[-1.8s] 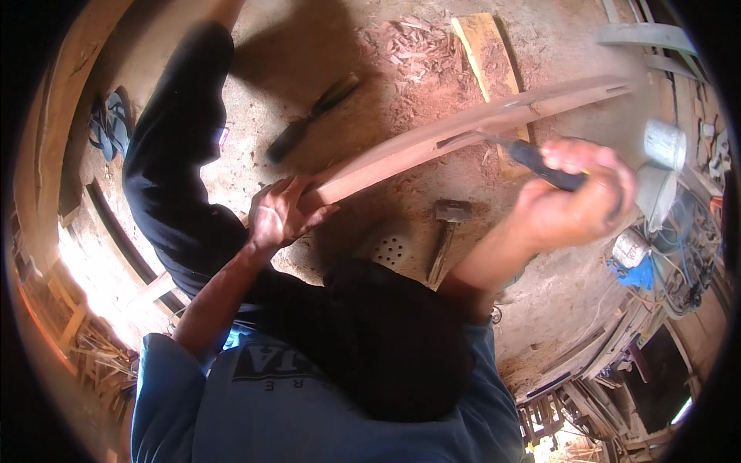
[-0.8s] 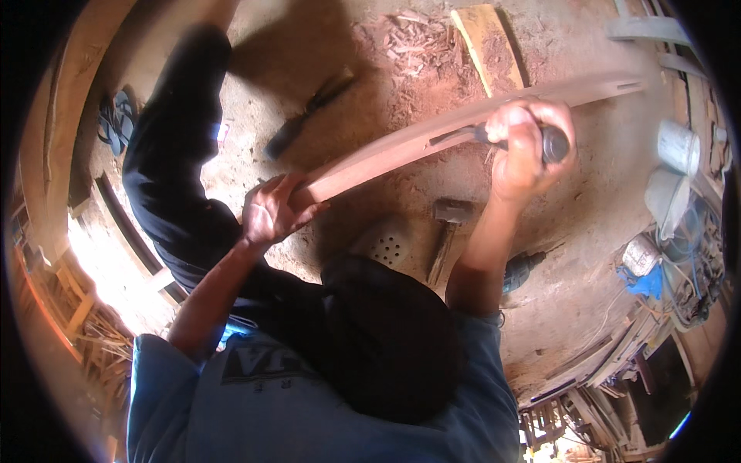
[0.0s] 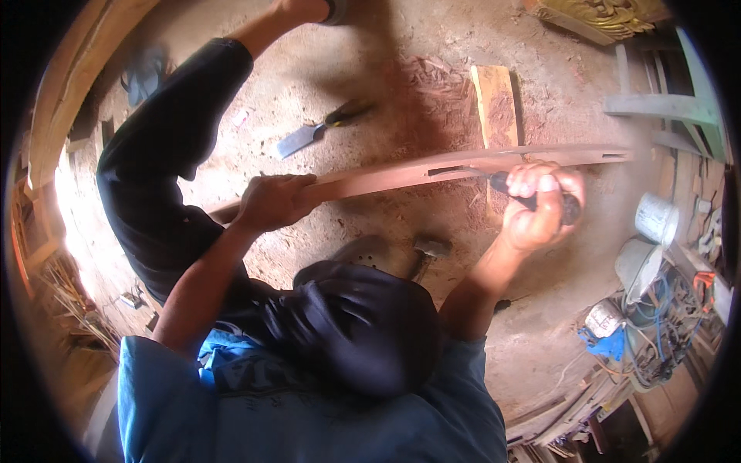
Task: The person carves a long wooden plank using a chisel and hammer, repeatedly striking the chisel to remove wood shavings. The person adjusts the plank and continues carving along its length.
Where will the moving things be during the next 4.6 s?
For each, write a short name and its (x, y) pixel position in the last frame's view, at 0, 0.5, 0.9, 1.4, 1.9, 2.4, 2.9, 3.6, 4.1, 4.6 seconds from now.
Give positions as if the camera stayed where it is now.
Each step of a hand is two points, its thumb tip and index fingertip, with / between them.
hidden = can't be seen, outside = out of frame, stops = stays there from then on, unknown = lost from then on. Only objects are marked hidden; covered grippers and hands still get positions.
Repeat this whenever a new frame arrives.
narrow chisel with black and yellow handle: (505, 183) (479, 171) (497, 172) (488, 168) (484, 168) (475, 180) (480, 167) (468, 178) (472, 184) (493, 166)
right hand: (542, 179)/(542, 180) (516, 170)/(520, 168) (545, 158)/(545, 164) (525, 163)/(528, 162) (498, 172)/(504, 171) (506, 175)/(510, 178) (505, 158)/(514, 155) (489, 167)/(501, 172) (502, 175)/(508, 181) (547, 142)/(548, 152)

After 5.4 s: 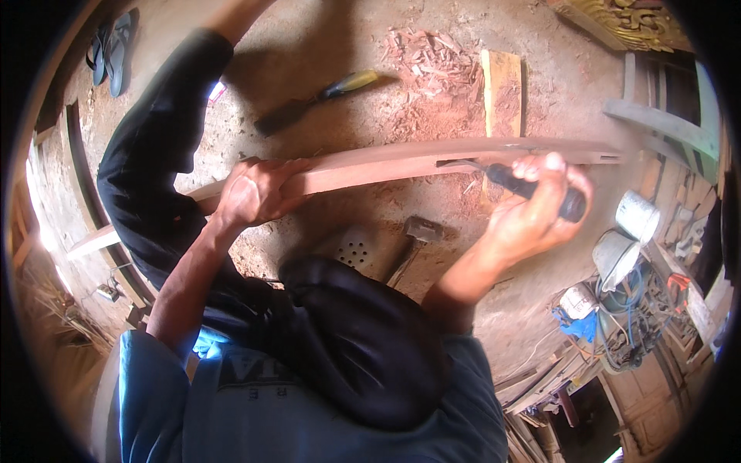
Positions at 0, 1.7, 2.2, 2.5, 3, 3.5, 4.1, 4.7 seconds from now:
long reddish wooden plank with mortises: (410, 161) (408, 163) (407, 158) (403, 156) (396, 154) (399, 153) (387, 159) (390, 152)
narrow chisel with black and yellow handle: (502, 176) (473, 185) (517, 192) (505, 186) (436, 173) (427, 183) (490, 210) (419, 217)
right hand: (549, 158)/(552, 168) (517, 178)/(529, 180) (580, 198)/(575, 201) (578, 193)/(561, 193) (352, 162)/(374, 183) (359, 169)/(375, 172) (461, 176)/(466, 183) (409, 174)/(422, 179)

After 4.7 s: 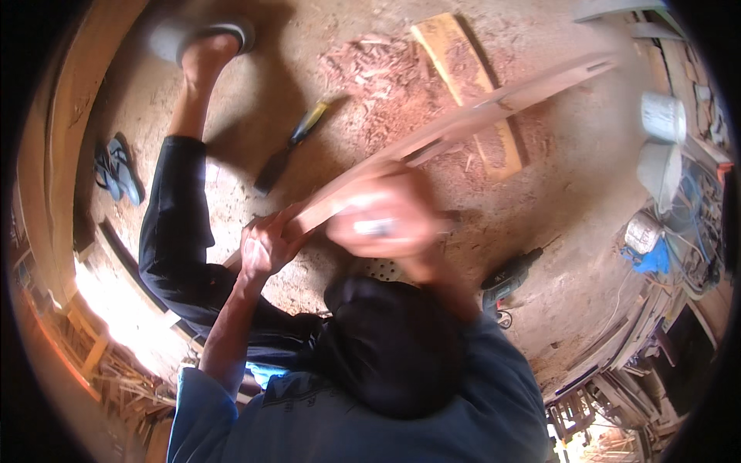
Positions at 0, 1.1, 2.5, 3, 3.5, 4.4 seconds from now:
long reddish wooden plank with mortises: (377, 163) (374, 170) (392, 156) (401, 148) (405, 148) (397, 160)
narrow chisel with black and yellow handle: (376, 225) (423, 206) (359, 205) (364, 200) (351, 210) (367, 179)
left hand: (306, 236)/(298, 206) (307, 236)/(299, 208) (312, 226)/(301, 202) (313, 228)/(301, 203) (314, 229)/(302, 203) (360, 213)/(355, 164)
right hand: (352, 189)/(363, 189) (382, 176)/(395, 178) (362, 192)/(355, 190) (358, 193)/(350, 185) (353, 202)/(344, 194) (361, 221)/(369, 187)

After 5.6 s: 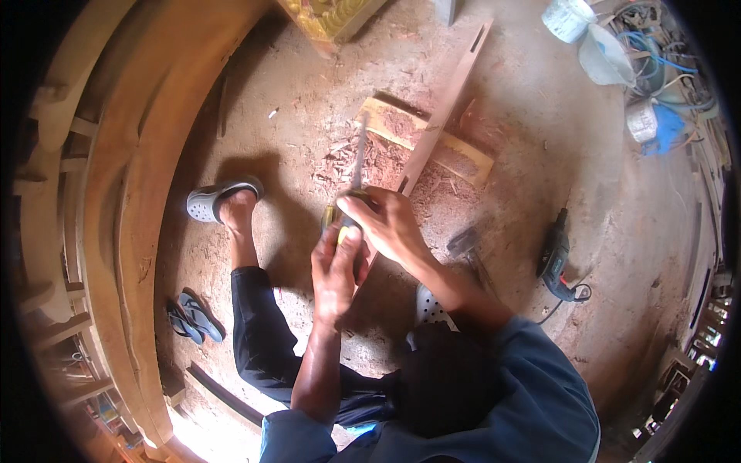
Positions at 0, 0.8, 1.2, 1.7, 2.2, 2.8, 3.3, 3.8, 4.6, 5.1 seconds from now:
long reddish wooden plank with mortises: (403, 193) (390, 221) (392, 228) (395, 230) (391, 226) stops
narrow chisel with black and yellow handle: (353, 203) (461, 220) (462, 219) (458, 218) (479, 194) (475, 191) (532, 204) (522, 209) (556, 156) (419, 156)
left hand: (354, 231)/(361, 222) (365, 291)/(342, 270) (356, 316)/(338, 301) (347, 316)/(339, 303) (354, 311)/(335, 298) (355, 312)/(337, 300) (353, 316)/(340, 300) (357, 316)/(341, 301) (352, 316)/(343, 299) (350, 313)/(341, 298)
right hand: (348, 206)/(349, 212) (458, 221)/(454, 224) (462, 227)/(458, 230) (458, 227)/(452, 224) (489, 214)/(487, 193) (487, 202)/(479, 195) (525, 208)/(534, 204) (517, 204)/(530, 196) (581, 112)/(576, 114) (436, 103)/(442, 115)

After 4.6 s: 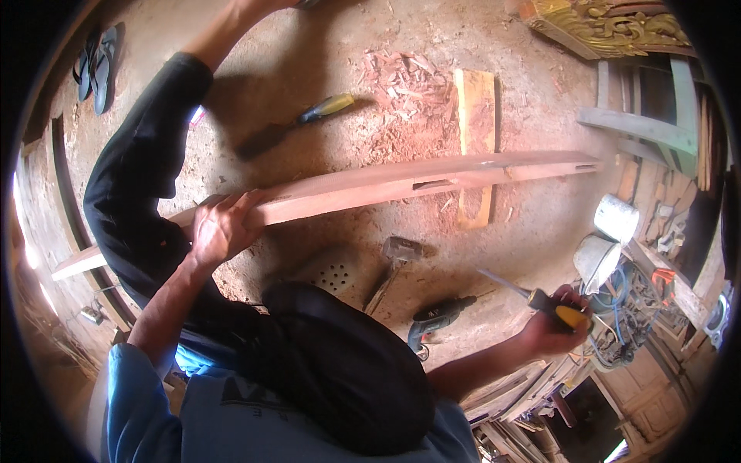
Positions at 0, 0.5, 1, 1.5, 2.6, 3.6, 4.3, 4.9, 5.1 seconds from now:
long reddish wooden plank with mortises: (388, 185) (389, 185) (387, 185) (388, 184) (378, 180) (408, 154) (412, 147) (412, 142) (414, 141)
narrow chisel with black and yellow handle: (543, 303) (517, 213) (474, 197) (483, 196) (468, 271) (390, 234) (377, 197) (367, 179) (368, 186)
left hand: (253, 219)/(261, 194) (254, 215)/(261, 193) (253, 212)/(260, 192) (253, 215)/(261, 191) (306, 214)/(294, 185) (285, 159)/(284, 178) (297, 144)/(293, 140) (306, 154)/(303, 141) (306, 160)/(299, 146)
right hand: (586, 314)/(582, 308) (588, 231)/(573, 233) (508, 187)/(515, 190) (505, 183)/(513, 188) (493, 242)/(486, 245) (371, 223)/(436, 200) (357, 186)/(420, 179) (356, 178)/(395, 164) (351, 177)/(407, 164)

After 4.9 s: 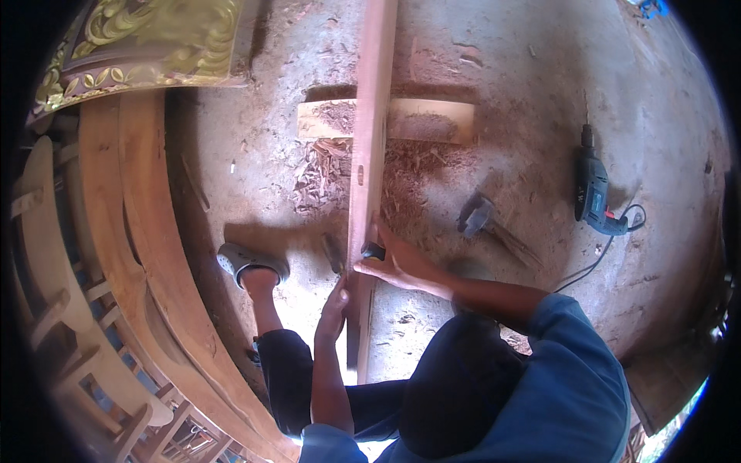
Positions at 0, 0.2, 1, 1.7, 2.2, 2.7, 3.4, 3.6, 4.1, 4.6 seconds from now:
long reddish wooden plank with mortises: (365, 190) (362, 190) (384, 199) (378, 240) (384, 234) (381, 234) (376, 247) stops
narrow chisel with black and yellow handle: (373, 251) (370, 260) (405, 245) (455, 251) (418, 180) (420, 179) (397, 150) (399, 151) (396, 153) (401, 150)
left hand: (342, 288)/(354, 270) (352, 285)/(358, 271) (363, 279)/(367, 270) (387, 290)/(364, 295) (388, 293)/(370, 288) (385, 295)/(368, 288) (390, 305)/(374, 294) stops
right hand: (360, 268)/(377, 214) (354, 276)/(367, 215) (388, 261)/(398, 232) (419, 233)/(431, 235) (433, 92)/(414, 118) (367, 139)/(359, 110) (373, 147)/(357, 122) stops

